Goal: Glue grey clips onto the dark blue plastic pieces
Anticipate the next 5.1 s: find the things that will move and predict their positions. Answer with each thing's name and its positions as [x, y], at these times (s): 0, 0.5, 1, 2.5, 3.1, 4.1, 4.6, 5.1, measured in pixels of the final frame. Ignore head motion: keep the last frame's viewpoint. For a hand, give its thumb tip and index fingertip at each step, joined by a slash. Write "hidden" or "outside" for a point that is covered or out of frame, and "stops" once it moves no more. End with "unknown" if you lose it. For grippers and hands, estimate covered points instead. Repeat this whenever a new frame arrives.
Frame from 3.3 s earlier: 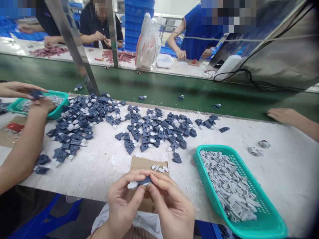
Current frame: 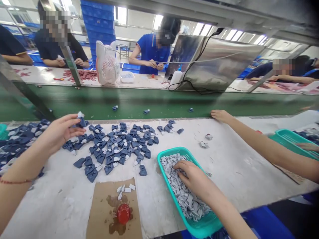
dark blue plastic piece: [82, 121] [81, 197] [77, 220] [83, 238] [78, 225] [77, 117] hidden hidden
small grey clip: hidden [177, 164] [124, 211] [93, 235] [92, 225] hidden hidden hidden
left hand: [82, 121]/[81, 118] [88, 193]/[87, 186] [90, 212]/[95, 204] [94, 234]/[95, 233] [90, 226]/[95, 208] [87, 120]/[88, 115] [77, 103]/[73, 100] unknown
right hand: [181, 170]/[172, 171] [178, 166]/[177, 166] [125, 210]/[127, 209] [89, 233]/[105, 225] [93, 223]/[90, 218] [128, 182]/[124, 175] unknown

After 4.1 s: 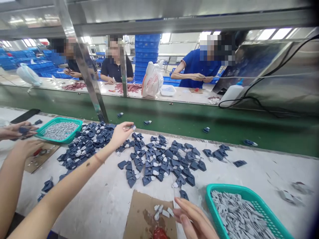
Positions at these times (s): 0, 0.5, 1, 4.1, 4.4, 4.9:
white glue bottle with blue nozzle: hidden hidden hidden [269, 133] outside hidden
left hand: [134, 129]/[135, 125] [124, 112]/[121, 109] unknown

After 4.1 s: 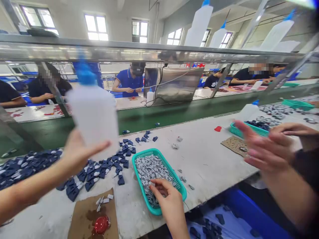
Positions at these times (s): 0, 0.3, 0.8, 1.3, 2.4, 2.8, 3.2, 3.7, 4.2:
dark blue plastic piece: hidden hidden [116, 134] [116, 134] [116, 134] [116, 134] [102, 137] [112, 199] [116, 211]
small grey clip: hidden hidden hidden hidden [98, 213] [103, 208] [104, 202] [83, 193] [66, 207]
white glue bottle with blue nozzle: [95, 116] [180, 136] [230, 142] hidden hidden hidden hidden hidden hidden
left hand: [127, 140]/[121, 129] [185, 148]/[183, 143] [194, 152]/[196, 139] [86, 136]/[84, 132] [81, 140]/[80, 139] [92, 144]/[93, 142] [87, 142]/[88, 138] [78, 196]/[69, 196] [62, 205]/[71, 204]
right hand: [152, 183]/[150, 183] [155, 191]/[151, 191] unknown

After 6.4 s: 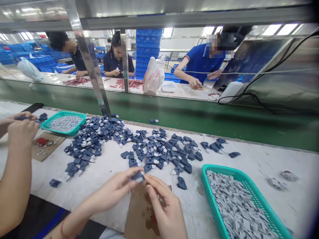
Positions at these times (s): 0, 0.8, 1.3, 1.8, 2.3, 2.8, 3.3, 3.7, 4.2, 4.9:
dark blue plastic piece: [155, 121] [155, 121] [155, 121] [156, 118] [175, 155] [141, 196] [139, 204] [138, 204] [137, 205] [139, 212]
small grey clip: hidden hidden hidden hidden hidden hidden hidden [223, 192] [199, 203] [162, 216]

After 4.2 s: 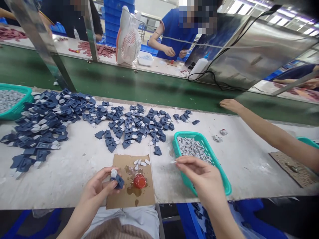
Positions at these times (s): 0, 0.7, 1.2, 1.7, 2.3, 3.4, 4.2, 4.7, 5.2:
dark blue plastic piece: [117, 180] [119, 184] [124, 184] [122, 184] [122, 182] [120, 179] [126, 175] [139, 134] [117, 84]
small grey clip: [173, 162] [143, 181] [139, 183] [129, 186] [128, 186] [127, 185] [128, 181] [128, 143] hidden
left hand: [119, 176]/[118, 170] [121, 185]/[123, 184] [125, 187]/[124, 186] [124, 189]/[124, 187] [121, 189]/[123, 188] [123, 187]/[128, 172] [127, 184]/[131, 177] [133, 140]/[132, 134] [117, 91]/[116, 89]
right hand: [175, 162]/[177, 163] [142, 177]/[149, 177] [140, 180]/[152, 181] [131, 182]/[143, 184] [129, 182]/[138, 189] [130, 184]/[127, 174] [134, 183]/[130, 172] [162, 167]/[153, 160] [194, 146]/[188, 147]

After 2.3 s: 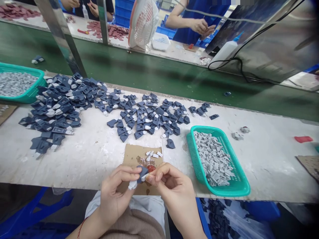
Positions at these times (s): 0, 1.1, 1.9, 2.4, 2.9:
dark blue plastic piece: [141, 175] [141, 172] [145, 168] [144, 131] [125, 73]
small grey clip: [144, 178] [144, 177] [146, 174] [146, 135] hidden
left hand: [135, 179]/[139, 179] [138, 178]/[145, 165] [143, 176]/[150, 171] [151, 131]/[149, 125] [131, 78]/[130, 75]
right hand: [146, 174]/[155, 182] [147, 176]/[145, 167] [151, 176]/[149, 165] [183, 162]/[173, 154] [214, 142]/[206, 143]

